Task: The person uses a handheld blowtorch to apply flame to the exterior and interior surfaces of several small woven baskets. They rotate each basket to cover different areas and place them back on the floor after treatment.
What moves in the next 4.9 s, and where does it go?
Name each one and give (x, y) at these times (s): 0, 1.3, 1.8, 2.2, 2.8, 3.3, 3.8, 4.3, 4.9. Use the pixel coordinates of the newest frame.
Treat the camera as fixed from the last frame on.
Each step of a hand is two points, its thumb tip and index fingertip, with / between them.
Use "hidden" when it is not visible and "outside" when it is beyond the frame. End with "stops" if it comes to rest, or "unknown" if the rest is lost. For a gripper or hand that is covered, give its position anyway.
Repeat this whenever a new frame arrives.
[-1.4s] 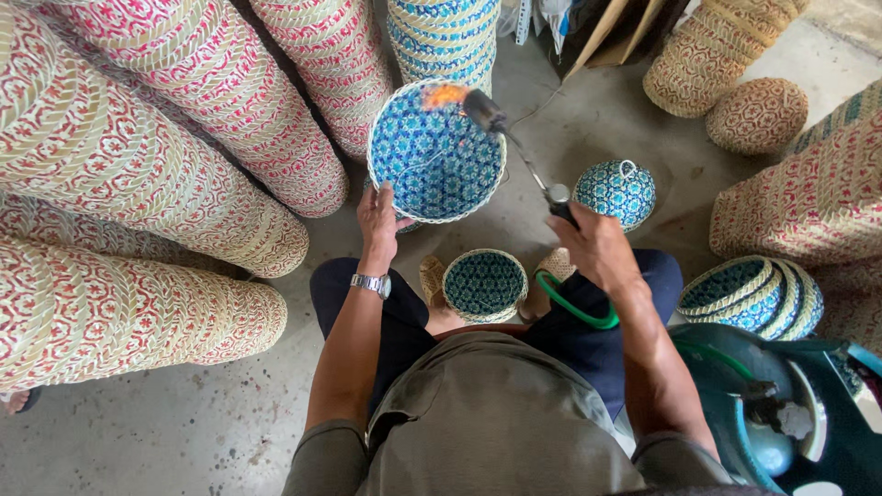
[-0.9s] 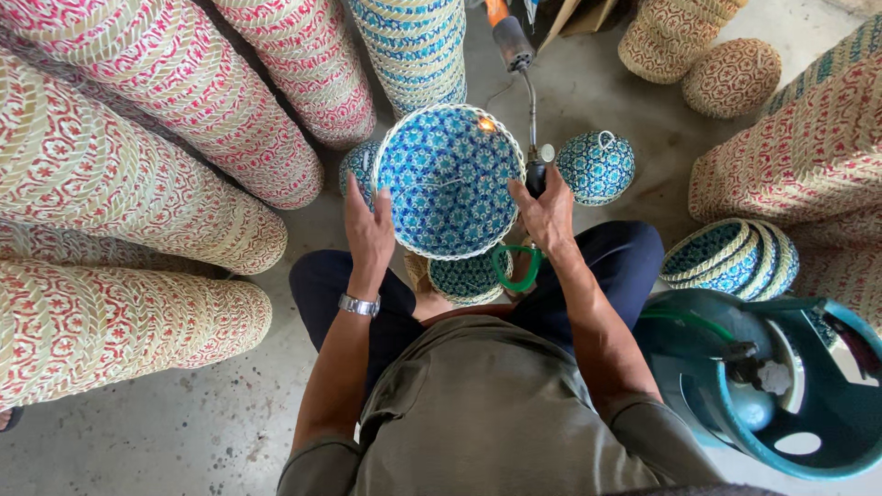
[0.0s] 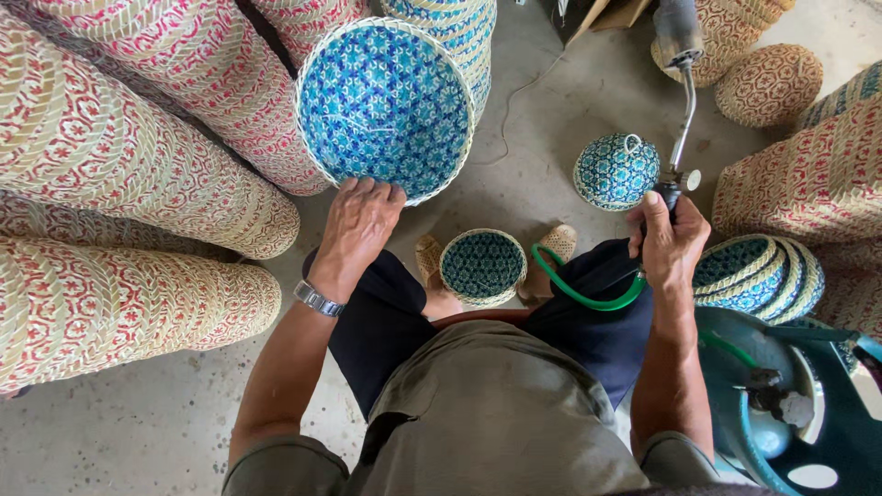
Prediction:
gas blowtorch with green hose: (684, 132) (633, 128) (655, 101) (681, 84) (627, 79) (629, 71) (630, 101) (558, 154) (538, 169)
small blue woven basket: (386, 113) (376, 138) (383, 166) stops
small blue woven basket: (484, 266) (484, 266) (484, 266) (484, 266) (484, 266) (495, 280) (472, 250) (470, 240) (482, 244)
left hand: (386, 202)/(391, 192) (332, 170)/(340, 153) (387, 198)/(386, 212) (389, 176)/(361, 154) (477, 272)/(476, 268) (475, 304)/(471, 304) (487, 260)/(480, 268) (494, 227)/(486, 243) (506, 225)/(506, 242)
right hand: (653, 191)/(642, 210) (626, 189)/(620, 207) (651, 153)/(637, 166) (656, 140)/(645, 148) (613, 137)/(608, 148) (613, 136)/(612, 152) (607, 152)/(615, 163) (531, 211)/(541, 217) (504, 220)/(544, 221)

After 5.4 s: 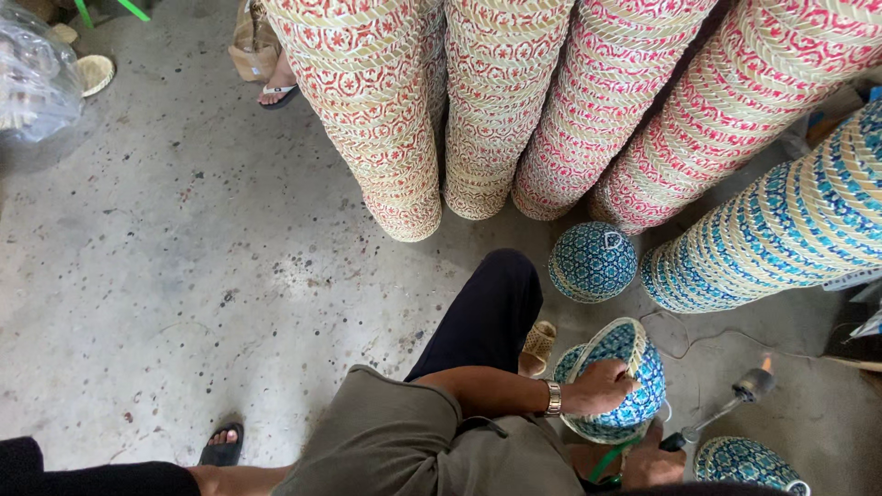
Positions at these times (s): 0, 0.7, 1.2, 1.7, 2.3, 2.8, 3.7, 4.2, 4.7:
gas blowtorch with green hose: (714, 417) (725, 433) (731, 432) (749, 440) (714, 439) (723, 402) (748, 446) (739, 436) (751, 414)
small blue woven basket: (619, 379) (679, 254) (705, 242) (699, 277) (703, 262) (684, 266) (718, 273) (726, 269) (718, 244)
left hand: (634, 383)/(617, 386) (605, 209)/(619, 214) (628, 173)/(650, 182) (673, 200)/(643, 209) (637, 193)/(653, 206) (628, 232)/(643, 232) (661, 227)/(670, 229) (647, 218)/(664, 214) (646, 277)/(664, 273)
right hand: (650, 405)/(652, 437) (698, 490)/outside (709, 489)/outside outside (712, 490)/outside (703, 465)/(710, 485) outside (730, 483)/outside (733, 474)/(742, 491)

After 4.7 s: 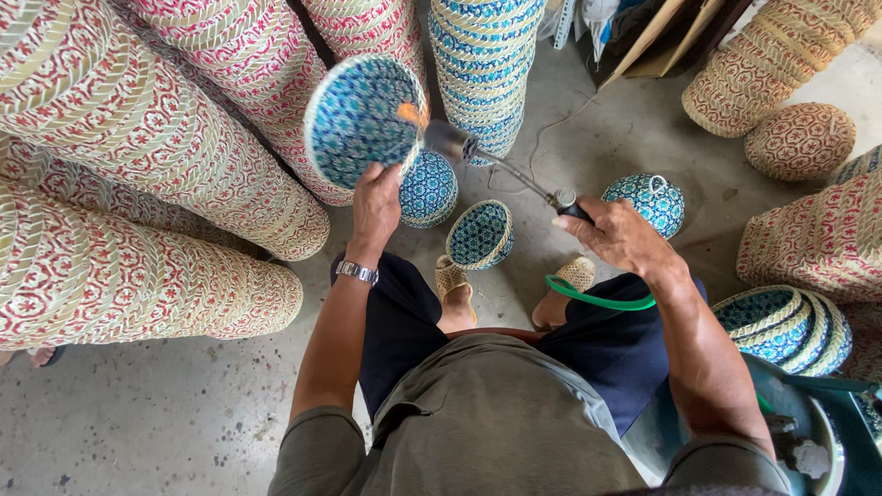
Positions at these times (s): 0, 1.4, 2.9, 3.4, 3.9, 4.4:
gas blowtorch with green hose: (528, 180) (569, 108) (485, 195) (524, 214) (548, 183) (554, 174)
small blue woven basket: (365, 123) (496, 186) (411, 144) (381, 133) (399, 140) (415, 143)
left hand: (396, 178)/(400, 163) (508, 232)/(496, 187) (404, 207)/(386, 198) (382, 198)/(363, 185) (373, 192)/(357, 176) (367, 170)/(369, 169)
right hand: (559, 226)/(579, 226) (556, 173)/(582, 170) (510, 236)/(523, 230) (552, 256)/(561, 250) (572, 223)/(582, 229) (580, 213)/(593, 231)

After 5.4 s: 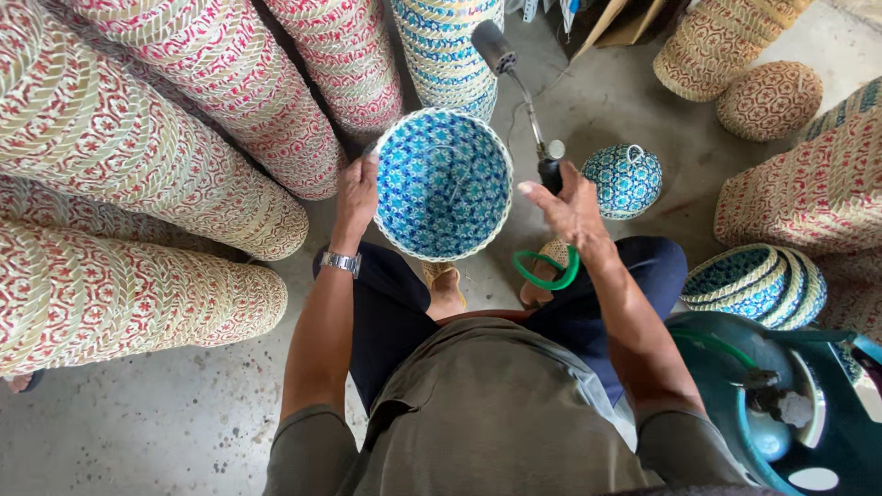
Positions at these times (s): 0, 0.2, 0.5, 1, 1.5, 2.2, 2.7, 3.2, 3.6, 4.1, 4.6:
gas blowtorch with green hose: (532, 116) (524, 112) (518, 112) (540, 159) (517, 146) (530, 102) (612, 71) (673, 72) (662, 64) (642, 71) (640, 65)
small blue woven basket: (441, 185) (452, 190) (439, 174) (374, 140) (370, 138) (369, 119) (369, 132) (374, 128) (374, 129) (418, 171) (418, 171)
small blue woven basket: (463, 217) (463, 217) (463, 217) (463, 217) (463, 217) (463, 217) (463, 217) (463, 217) (463, 217) (458, 234) (487, 219)
left hand: (373, 154)/(377, 166) (396, 167)/(367, 148) (469, 250)/(467, 228) (309, 177)/(325, 156) (326, 175)/(333, 158) (326, 143)/(323, 131) (337, 160)/(338, 149) (385, 155)/(346, 142) (369, 137)/(347, 118) (480, 233)/(478, 228) (462, 202)/(461, 206)
right hand: (522, 186)/(546, 186) (509, 178)/(531, 182) (515, 171)/(527, 187) (574, 198)/(591, 223) (547, 196)/(557, 209) (558, 148)/(569, 169) (611, 121)/(603, 133) (654, 115)/(642, 134) (639, 114)/(628, 130) (625, 116)/(615, 128) (631, 124)/(623, 142)

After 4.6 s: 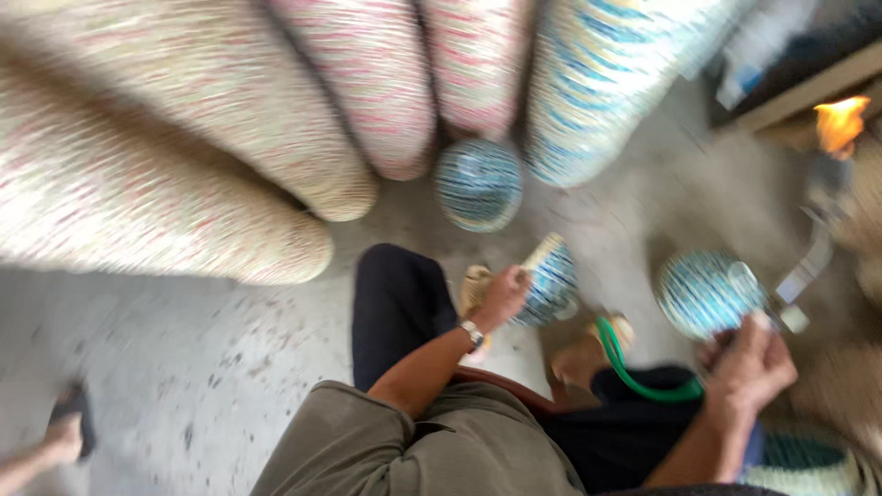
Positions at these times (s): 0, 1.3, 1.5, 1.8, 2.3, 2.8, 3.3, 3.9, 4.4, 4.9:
gas blowtorch with green hose: (806, 265) hidden hidden (655, 301) (652, 310) (675, 308) (645, 309) (623, 312) (653, 316) (635, 309)
small blue woven basket: (543, 281) (522, 169) (524, 147) (496, 100) (476, 105) (483, 139) (490, 130) (501, 111) (497, 109) (488, 100)
left hand: (531, 276)/(527, 275) (451, 210)/(461, 211) (445, 191)/(453, 186) (410, 145)/(423, 142) (387, 142)/(415, 120) (419, 140)/(423, 153) (447, 137)/(458, 149) (438, 138)/(457, 128) (424, 142)/(445, 126) (424, 142)/(447, 124)

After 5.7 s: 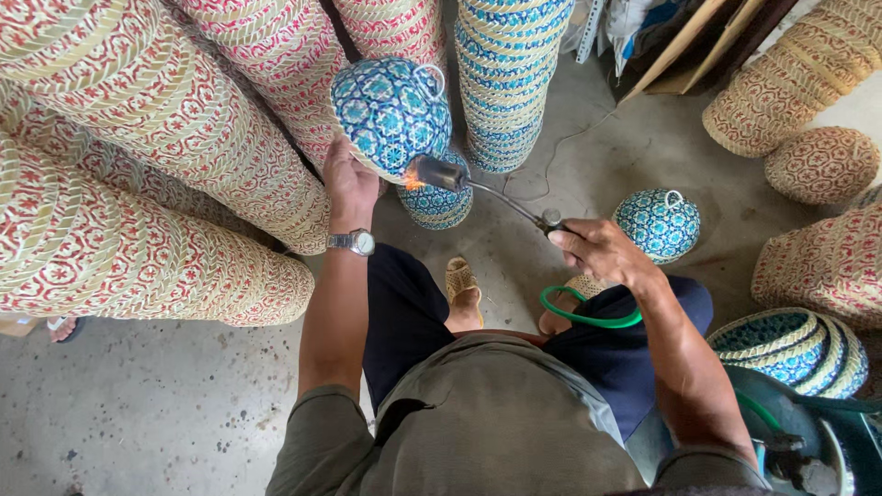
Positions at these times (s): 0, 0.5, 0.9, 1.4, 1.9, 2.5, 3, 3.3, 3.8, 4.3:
gas blowtorch with green hose: (511, 203) (532, 180) (554, 154) (526, 120) (604, 125) (637, 135) (668, 145) (611, 120) (541, 133) (443, 206)
small blue woven basket: (391, 120) (373, 125) (387, 125) (428, 154) (519, 168) (577, 138) (557, 143) (523, 193) (458, 189) (394, 145)
left hand: (339, 132)/(348, 117) (392, 176)/(393, 164) (400, 201)/(408, 190) (451, 236)/(457, 218) (380, 319)/(329, 261) outside outside (390, 237)/(329, 184) (406, 226)/(411, 222) (371, 204)/(361, 187)
right hand: (554, 232)/(572, 255) (568, 214)/(586, 236) (581, 196)/(594, 214) (519, 184)/(547, 185) (592, 183)/(597, 169) (646, 176)/(660, 159) (623, 177)/(643, 159) (595, 191)/(610, 187) (552, 190)/(551, 204) (475, 236)/(490, 233)

